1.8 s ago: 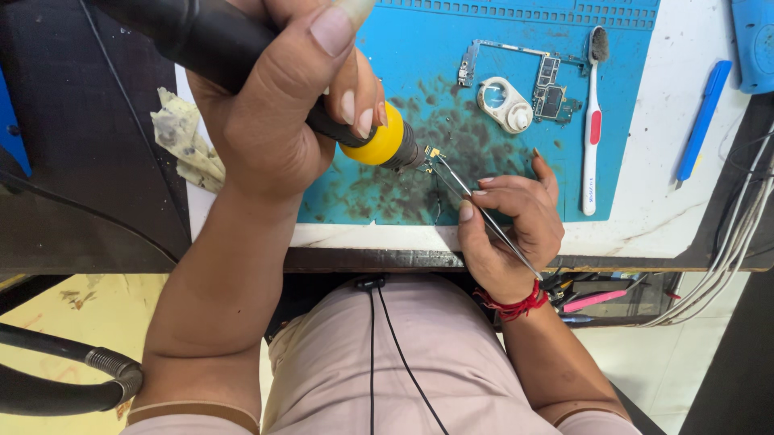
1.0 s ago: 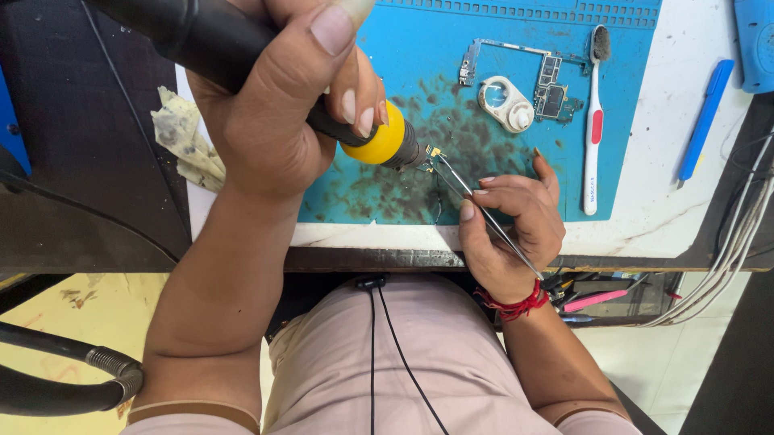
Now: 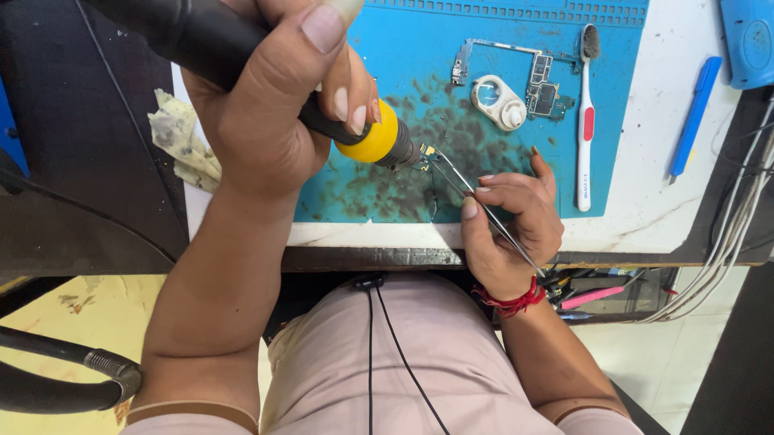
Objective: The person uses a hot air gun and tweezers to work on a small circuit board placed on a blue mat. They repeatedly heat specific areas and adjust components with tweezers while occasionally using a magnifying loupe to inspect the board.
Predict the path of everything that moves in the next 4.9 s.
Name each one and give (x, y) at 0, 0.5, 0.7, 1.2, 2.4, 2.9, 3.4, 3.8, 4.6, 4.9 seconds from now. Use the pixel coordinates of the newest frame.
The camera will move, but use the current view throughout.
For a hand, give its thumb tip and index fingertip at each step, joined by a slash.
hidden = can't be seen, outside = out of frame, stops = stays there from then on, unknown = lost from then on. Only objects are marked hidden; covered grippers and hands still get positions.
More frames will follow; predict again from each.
black and yellow hot air gun: (345, 128) (361, 136) (358, 139) (363, 137) (363, 128) (361, 138) (356, 133) (363, 142) outside outside
left hand: (320, 24)/(328, 65) (341, 21)/(343, 70) (346, 22)/(341, 71) (343, 22)/(345, 64) (336, 14)/(341, 49) (354, 27)/(349, 69) (339, 20)/(345, 55) (356, 27)/(351, 72) outside outside/(11, 205)

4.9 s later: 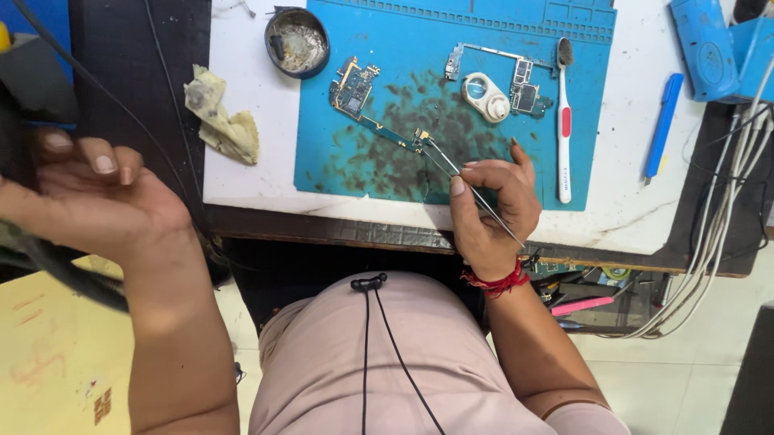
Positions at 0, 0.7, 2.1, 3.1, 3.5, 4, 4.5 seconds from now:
black and yellow hot air gun: (10, 127) (58, 156) stops
metal tweezers: (474, 193) (510, 105) (491, 184) (483, 197) (480, 194) (474, 194) (472, 191)
white magnifying loupe: (485, 98) (482, 90) (416, 154) (414, 156) (406, 141) (392, 40) (392, 40)
left hand: outside/(59, 158) (266, 236)/(260, 224) (416, 172)/(409, 129) (416, 173)/(409, 132) (412, 155)/(401, 109) (395, 162)/(391, 143) (407, 175)/(402, 150)
right hand: (460, 179)/(467, 179) (485, 105)/(501, 74) (476, 176)/(493, 156) (458, 176)/(470, 166) (460, 176)/(472, 165) (451, 177)/(463, 167) (453, 176)/(466, 166)

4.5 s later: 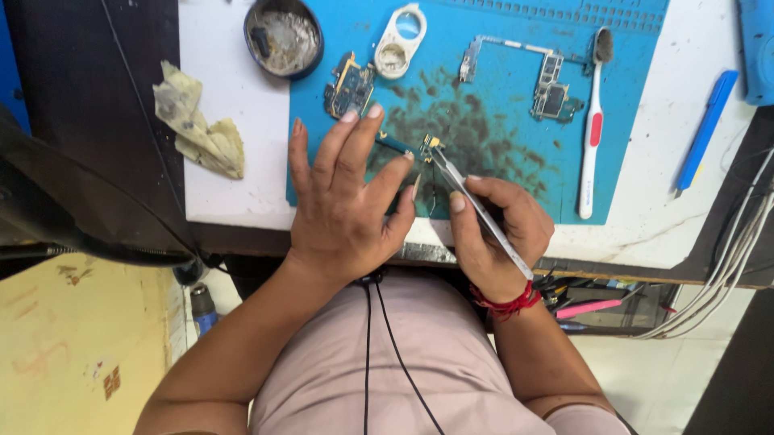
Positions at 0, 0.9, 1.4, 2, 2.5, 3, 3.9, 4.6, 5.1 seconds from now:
metal tweezers: (480, 213) (479, 214) (479, 216) (479, 215) (479, 216) (478, 215) (479, 217) (505, 212) (453, 184)
L-shaped circuit board with gold edging: (354, 97) (354, 97) (354, 97) (354, 97) (354, 97) (354, 97) (354, 97) (414, 167) (417, 154)
right hand: (460, 194)/(475, 185) (458, 196)/(471, 185) (459, 196)/(473, 185) (458, 195)/(472, 185) (457, 196)/(470, 186) (457, 196)/(470, 186) (458, 196)/(471, 190) (486, 196)/(488, 173) (431, 193)/(433, 165)

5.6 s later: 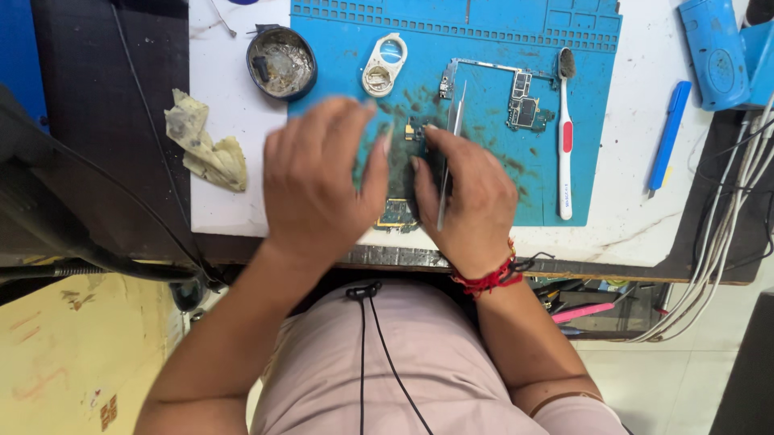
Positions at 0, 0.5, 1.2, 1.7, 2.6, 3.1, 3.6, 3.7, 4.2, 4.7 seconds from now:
metal tweezers: (450, 157) (443, 146) (505, 152) (481, 162) (466, 180) stops
white magnifying loupe: (385, 65) (383, 62) (349, 127) (387, 136) (387, 140) stops
left hand: (382, 146)/(371, 110) (394, 89)/(360, 84) (361, 146)/(335, 104) (390, 154)/(379, 111) (395, 157)/(381, 114) stops
right hand: (421, 163)/(431, 131) (421, 155)/(423, 125) (493, 155)/(499, 127) (452, 151)/(459, 134) (436, 163)/(448, 154) stops

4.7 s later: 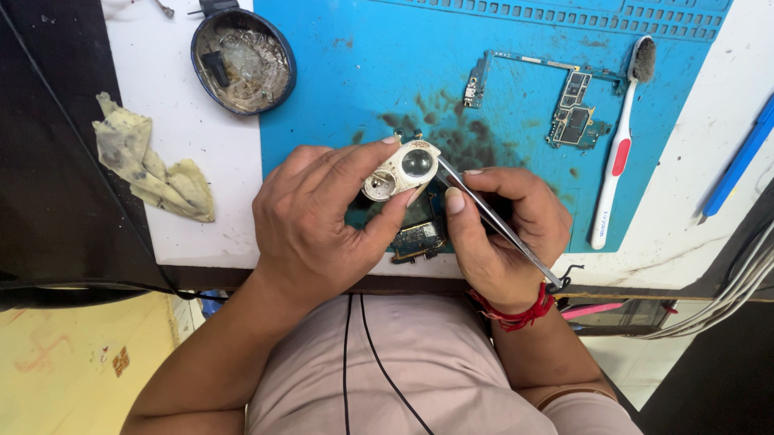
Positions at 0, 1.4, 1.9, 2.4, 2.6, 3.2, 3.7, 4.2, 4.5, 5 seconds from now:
black and yellow hot air gun: outside outside outside (349, 311) (359, 350) outside outside (303, 345) (257, 310) (249, 290)
metal tweezers: (497, 221) (469, 198) (492, 299) (282, 332) (321, 310) (531, 299) (548, 221) (503, 268) (486, 225) (473, 211)
white magnifying loupe: (400, 169) (357, 141) stops
L-shaped circuit board with gold edging: (418, 230) (413, 165) (478, 252) (478, 252) (478, 252) (478, 252) (489, 200) (474, 240) stops
left hand: (410, 189)/(392, 141) (87, 291)/(10, 307) outside (286, 339)/(243, 323) (349, 434)/outside outside (234, 353)/(211, 319) (293, 209)/(303, 228) (176, 183)/(224, 203) (157, 167)/(217, 194)
right hand: (457, 190)/(474, 177) (438, 183)/(436, 165) (460, 277)/(457, 279) (305, 344)/(253, 367) (305, 315)/(262, 339) (449, 275)/(516, 269) (498, 222)/(537, 193) (482, 256)/(508, 226) (411, 230)/(460, 203) (427, 232)/(456, 200)

